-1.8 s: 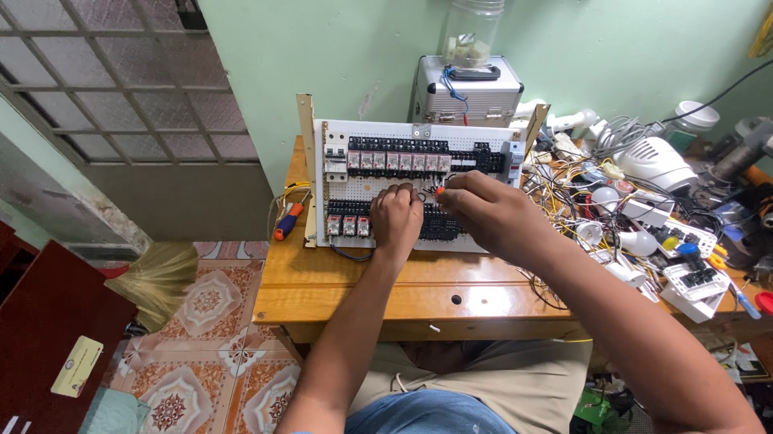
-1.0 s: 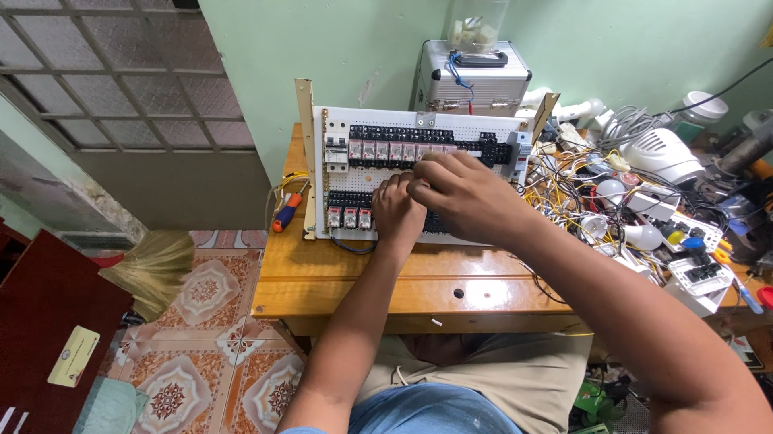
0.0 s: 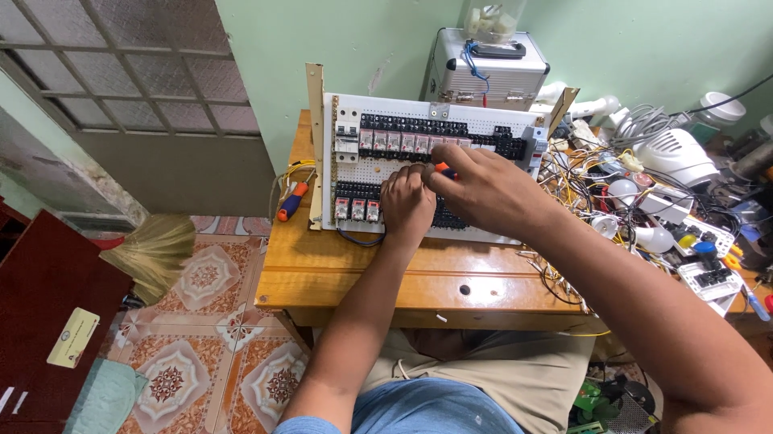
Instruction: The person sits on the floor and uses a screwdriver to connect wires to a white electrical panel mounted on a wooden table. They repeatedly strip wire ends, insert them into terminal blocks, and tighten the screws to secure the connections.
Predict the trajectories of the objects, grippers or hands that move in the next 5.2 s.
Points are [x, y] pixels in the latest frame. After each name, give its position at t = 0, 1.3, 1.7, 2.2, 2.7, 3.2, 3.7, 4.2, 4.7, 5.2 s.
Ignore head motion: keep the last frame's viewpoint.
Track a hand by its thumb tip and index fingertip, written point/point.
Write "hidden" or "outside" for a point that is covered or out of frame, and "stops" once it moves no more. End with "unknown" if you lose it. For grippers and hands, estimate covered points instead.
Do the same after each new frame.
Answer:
orange and blue screwdriver: [442, 170] [437, 166] [440, 175] [445, 185] [453, 184] [513, 239] [502, 254] stops
short black jumper wire: hidden hidden hidden hidden [416, 165] [429, 178] [430, 178] [434, 175] [440, 177] [433, 174]
left hand: [424, 177]/[424, 174] [427, 175]/[421, 173] [426, 179]/[421, 177] [424, 177]/[423, 171] [419, 176]/[422, 173] [417, 178]/[417, 180] [424, 182]/[418, 184] [430, 181]/[429, 184] [441, 184]/[432, 179] [430, 180]/[426, 177]
right hand: [447, 186]/[430, 179] [449, 179]/[432, 165] [441, 179]/[438, 177] [436, 190]/[450, 176] [437, 183]/[447, 172] [540, 225]/[534, 230] [521, 239]/[521, 244] stops

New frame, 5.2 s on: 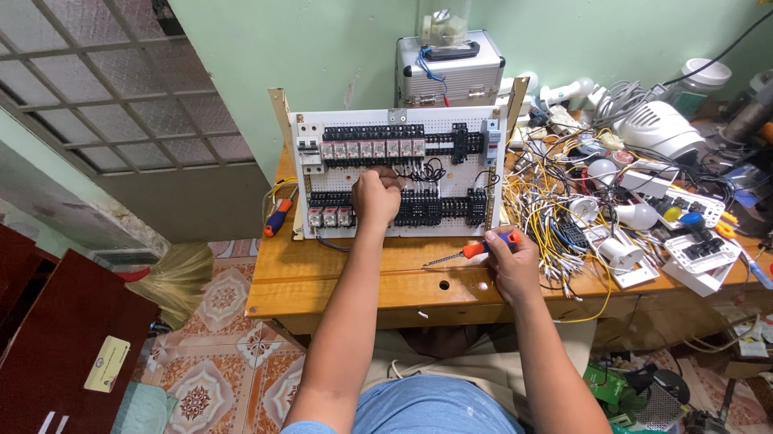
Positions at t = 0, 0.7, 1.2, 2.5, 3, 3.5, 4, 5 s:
orange and blue screwdriver: [473, 250] [474, 250] [473, 251] [411, 220] [401, 216] hidden hidden [403, 215]
right hand: [487, 232]/[489, 236] [485, 233]/[487, 237] [485, 233]/[487, 237] [405, 232]/[407, 217] [394, 228]/[386, 217] [394, 229]/[381, 215] [390, 236]/[385, 217] [399, 226]/[391, 219]

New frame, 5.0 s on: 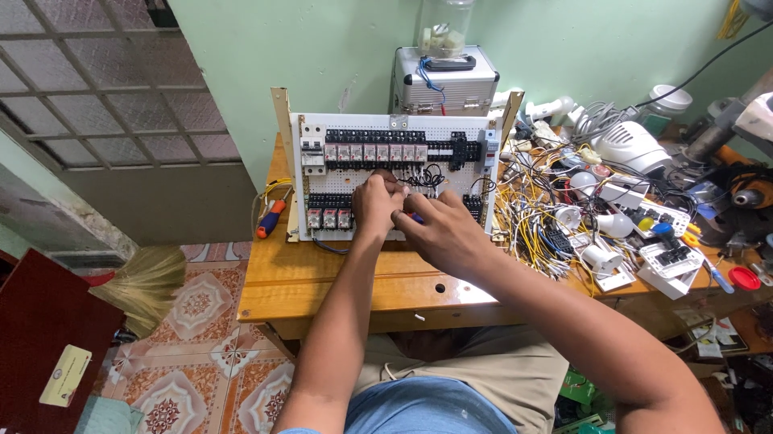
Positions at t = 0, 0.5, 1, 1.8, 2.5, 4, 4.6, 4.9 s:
orange and blue screwdriver: [414, 217] [448, 216] [458, 217] [453, 212] [424, 203] [416, 206] [404, 203] [406, 203]
right hand: [409, 227]/[402, 220] [457, 208]/[452, 206] [465, 208]/[462, 204] [463, 210]/[460, 206] [426, 211]/[420, 209] [417, 224]/[407, 201] [417, 229]/[412, 221] [414, 222]/[419, 220]

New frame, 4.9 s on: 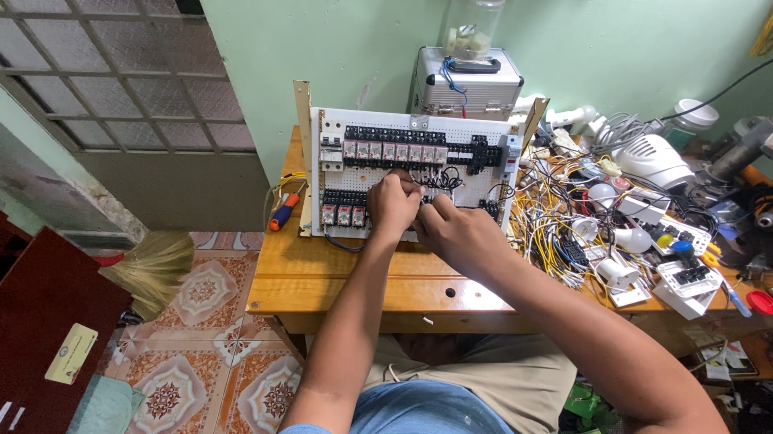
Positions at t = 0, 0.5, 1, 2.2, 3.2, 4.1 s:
orange and blue screwdriver: [426, 205] [475, 240] [491, 260] [482, 266] [512, 271] hidden
left hand: [421, 190]/[414, 187] [408, 180]/[415, 192] [410, 180]/[408, 191] [421, 194]/[413, 187] [582, 240]/[580, 219] [574, 232]/[579, 231]
right hand: [432, 225]/[438, 223] [485, 234]/[490, 233] [512, 253]/[508, 258] [496, 256]/[498, 259] [496, 264]/[500, 268] [489, 270]/[488, 265]

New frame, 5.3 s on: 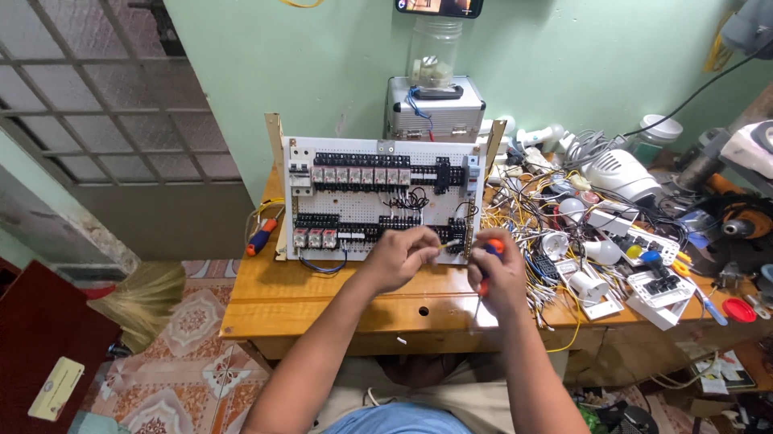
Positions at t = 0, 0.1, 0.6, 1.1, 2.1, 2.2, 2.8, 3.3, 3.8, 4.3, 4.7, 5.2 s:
orange and blue screwdriver: [484, 282] [474, 266] [477, 258] [439, 272] [456, 258] [459, 257] [457, 258] [445, 257] [453, 304] [451, 311] stops
short yellow jumper wire: [446, 246] [438, 255] [428, 256] [411, 246] [416, 262] [416, 258] [426, 268] [424, 268] [377, 209] [366, 205] [371, 204] [378, 208]
left hand: [438, 252]/[439, 252] [436, 258]/[434, 259] [405, 264]/[410, 270] [399, 241]/[403, 241] [418, 258]/[423, 260] [417, 258]/[422, 263] [421, 264]/[424, 266] [428, 271]/[428, 263] [369, 212]/[369, 209] [363, 212]/[366, 205] [368, 209]/[367, 207] [372, 213]/[373, 217]
right hand: [476, 251]/[479, 238] [447, 255]/[451, 230] [448, 251]/[453, 253] [423, 275]/[432, 276] [421, 240]/[423, 249] [424, 239]/[424, 244] [428, 244]/[429, 252] [421, 253]/[422, 255] [432, 262]/[426, 263] [429, 273]/[427, 271] stops

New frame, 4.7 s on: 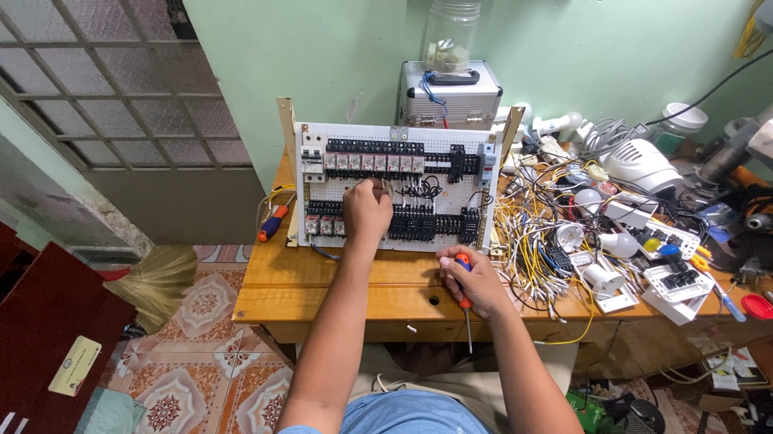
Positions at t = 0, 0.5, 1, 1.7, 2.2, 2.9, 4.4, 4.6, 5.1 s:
orange and blue screwdriver: [465, 299] [464, 300] [464, 300] [463, 301] [464, 302] [462, 300] hidden [386, 179] hidden
right hand: [443, 262]/[441, 258] [442, 261]/[440, 257] [442, 261]/[440, 257] [441, 261]/[439, 256] [442, 264]/[439, 259] [439, 266]/[438, 259] [386, 193]/[385, 186] [392, 196]/[382, 181] [383, 190]/[372, 172]

